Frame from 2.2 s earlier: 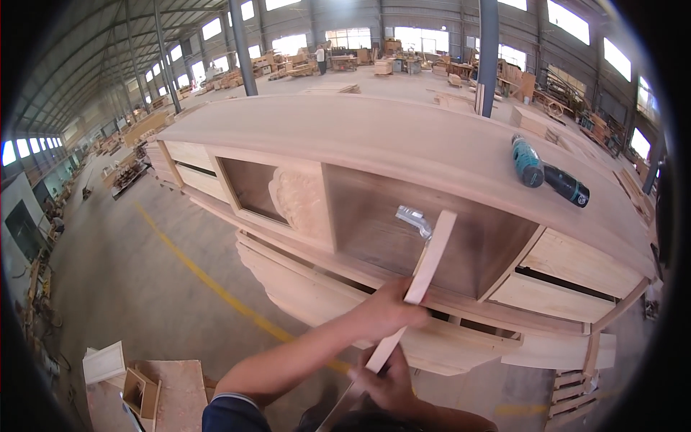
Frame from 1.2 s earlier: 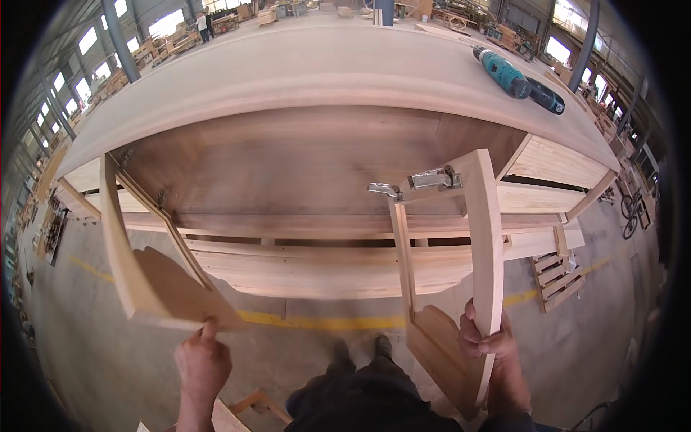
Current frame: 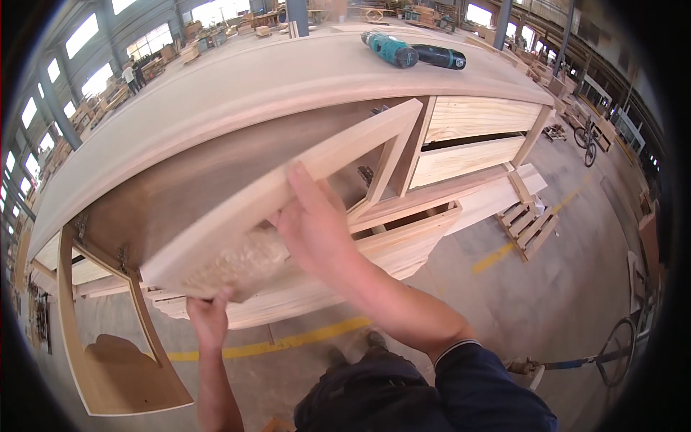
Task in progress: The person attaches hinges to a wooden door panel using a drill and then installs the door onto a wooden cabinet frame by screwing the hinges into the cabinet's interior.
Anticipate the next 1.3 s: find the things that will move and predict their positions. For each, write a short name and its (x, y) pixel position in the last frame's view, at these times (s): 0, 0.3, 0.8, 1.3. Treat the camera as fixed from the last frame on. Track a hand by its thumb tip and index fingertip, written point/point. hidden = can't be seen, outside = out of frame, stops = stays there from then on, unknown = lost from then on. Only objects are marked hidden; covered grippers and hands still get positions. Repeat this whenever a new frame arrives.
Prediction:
carved wooden door with hinges: (297, 211) (271, 187) (314, 218) (384, 268)
left hand: (228, 290)/(214, 276) (216, 233)/(212, 226) (196, 234)/(187, 224) (220, 245)/(218, 245)
right hand: (298, 166)/(280, 165) (293, 135)/(273, 145) (394, 188)/(371, 162) (478, 233)/(456, 214)

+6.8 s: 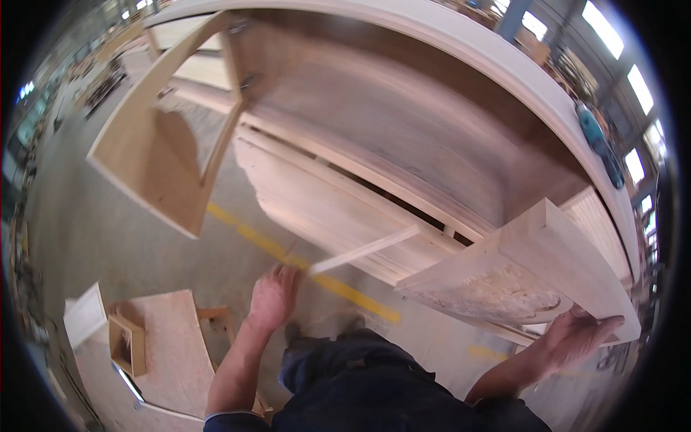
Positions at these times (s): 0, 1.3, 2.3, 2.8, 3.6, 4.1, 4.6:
carved wooden door with hinges: (529, 281) (526, 384) (513, 217) (488, 178) (483, 170) (475, 164) (479, 162)
thin wooden strip: (362, 251) (490, 206) (576, 246) (576, 246) hidden hidden hidden
left hand: (295, 278)/(292, 276) (431, 196)/(434, 196) (400, 176)/(401, 167) (365, 145)/(363, 136) (377, 134)/(375, 121) (376, 129)/(374, 119) (382, 130)/(377, 125)
right hand: (617, 326)/(619, 301) outside (554, 185)/(549, 180) (513, 137)/(507, 124) (520, 134)/(508, 120) (513, 130)/(501, 118) (527, 127)/(509, 115)

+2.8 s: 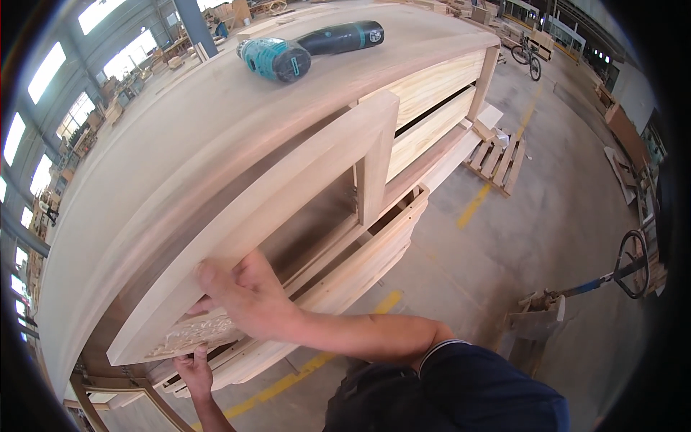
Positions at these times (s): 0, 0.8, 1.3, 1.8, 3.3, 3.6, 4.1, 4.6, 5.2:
carved wooden door with hinges: (270, 232) (261, 226) (252, 232) (249, 230) (252, 222) (254, 226) (255, 224) (259, 219) (244, 242)
left hand: (200, 345)/(192, 339) (192, 331)/(180, 318) (187, 325)/(179, 317) (189, 322)/(185, 318) (178, 327)/(180, 328) (179, 331)/(183, 332) (179, 329)/(181, 331) (184, 332)/(185, 333) (199, 333)/(193, 329)
right hand: (202, 267)/(192, 244) (204, 236)/(193, 221) (203, 228)/(193, 219) (202, 208)/(192, 205) (329, 220)/(354, 189) (331, 223)/(353, 190) (337, 222)/(357, 190) (341, 215)/(357, 187) (346, 214)/(364, 183)

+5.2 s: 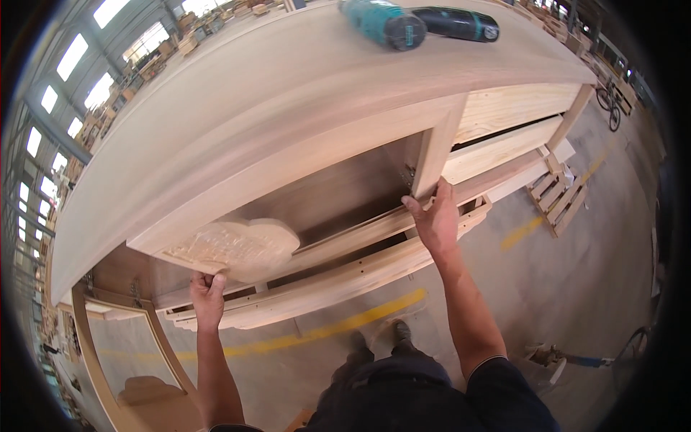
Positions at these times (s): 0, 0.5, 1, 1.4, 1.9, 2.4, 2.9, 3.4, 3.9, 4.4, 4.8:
carved wooden door with hinges: (302, 200) (261, 252) (261, 252) (261, 252) (261, 252) (261, 252) (261, 252) (261, 252) (261, 252) (298, 203) (288, 202)
teal cordless drill: (399, 24) (399, 24) (399, 24) (399, 24) (404, 12) (493, 316) (448, 361) (438, 353) (402, 305) (351, 275) (354, 255)
screw: hidden hidden hidden hidden hidden hidden (306, 383) (322, 348) (392, 203) (365, 159) (383, 155)
left hand: (221, 274)/(216, 269) (214, 291)/(210, 293) (334, 344)/(340, 340) (329, 373)/(332, 368) (290, 358)/(292, 353) (232, 369)/(243, 360) (279, 383)/(289, 372) (321, 352)/(316, 325) (458, 336)/(433, 298) (380, 283)/(367, 255) (374, 270)/(372, 245)
right hand: (408, 200)/(435, 175) (430, 207)/(454, 183) (348, 347)/(340, 334) (437, 53)/(422, 7) (448, 30)/outside (483, 349)/(462, 309) (439, 399)/(422, 354) (426, 394)/(413, 368) (446, 322)/(419, 285) (422, 167)/(474, 134) (424, 157)/(456, 131)

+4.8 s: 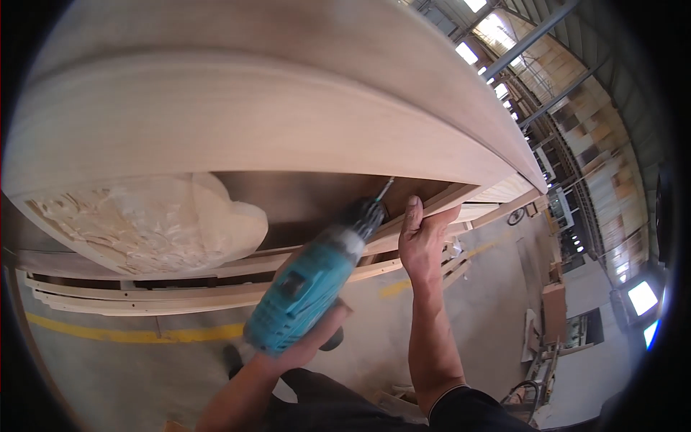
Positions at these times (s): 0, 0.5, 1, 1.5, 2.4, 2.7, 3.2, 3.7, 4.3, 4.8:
carved wooden door with hinges: (259, 189) (304, 149) (331, 156) (339, 159) (328, 158) (321, 160) (321, 161) (318, 156) (316, 157) (302, 163)
teal cordless drill: (308, 286) (321, 230) (337, 186) (333, 182) (333, 167) (307, 179) (307, 173) (305, 181) (320, 177) (320, 176)
left hand: (335, 310)/(334, 278) (374, 252)/(371, 219) (389, 204)/(390, 192) (387, 199)/(381, 197) (385, 199)/(381, 196) (379, 193)/(375, 191) (377, 188)/(373, 185) (384, 192)/(377, 197) (391, 188)/(381, 190) (395, 191)/(390, 190)
right hand: (416, 199)/(451, 189) (415, 201)/(458, 185) (421, 199)/(446, 186) (429, 195)/(447, 186) (424, 192)/(450, 187) (422, 192)/(448, 186) (424, 194)/(453, 187) (422, 196)/(459, 190) (428, 192)/(456, 189) (422, 190)/(454, 188)

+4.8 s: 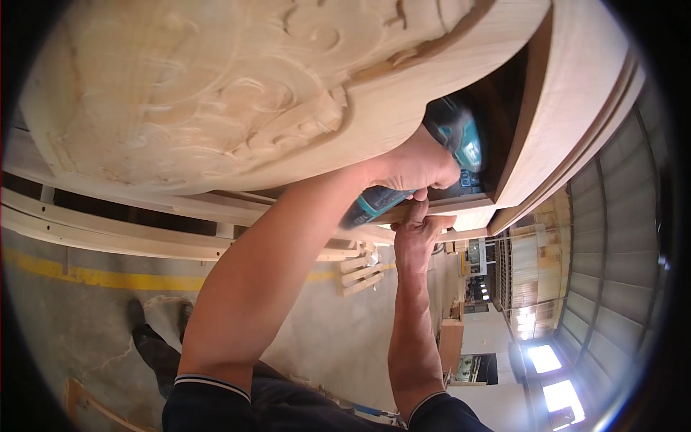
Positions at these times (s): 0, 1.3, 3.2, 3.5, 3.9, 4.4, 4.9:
carved wooden door with hinges: (378, 113) (311, 99) (311, 99) (311, 99) (311, 99) (311, 99) (248, 153)
teal cordless drill: (451, 138) outside hidden hidden outside (241, 330) (294, 228)
screw: hidden hidden hidden hidden (264, 406) (339, 250) (391, 199)
left hand: (458, 184)/(451, 181) outside unknown
right hand: (422, 191)/(442, 201) (213, 322)/(204, 309) unknown

